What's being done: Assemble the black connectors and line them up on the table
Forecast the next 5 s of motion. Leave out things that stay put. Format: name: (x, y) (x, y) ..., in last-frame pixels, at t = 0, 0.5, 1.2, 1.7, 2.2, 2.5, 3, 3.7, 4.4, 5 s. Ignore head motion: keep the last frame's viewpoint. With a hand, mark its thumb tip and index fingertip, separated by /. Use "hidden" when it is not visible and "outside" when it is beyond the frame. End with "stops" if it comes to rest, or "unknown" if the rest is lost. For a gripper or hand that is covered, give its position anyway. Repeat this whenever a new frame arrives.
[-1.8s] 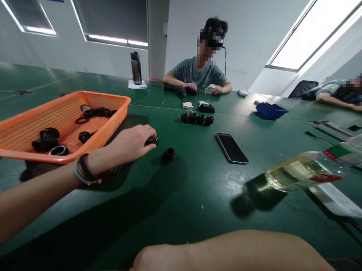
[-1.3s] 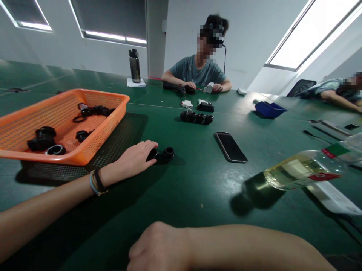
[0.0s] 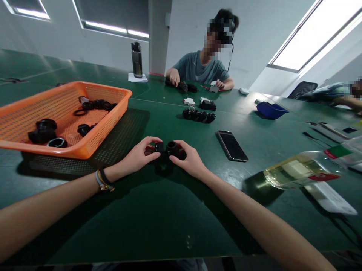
black threaded connector body: (172, 148) (170, 153) (169, 152) (169, 152) (168, 153) stops
right hand: (170, 157)/(169, 145) (169, 160)/(170, 148) (168, 161)/(169, 149) stops

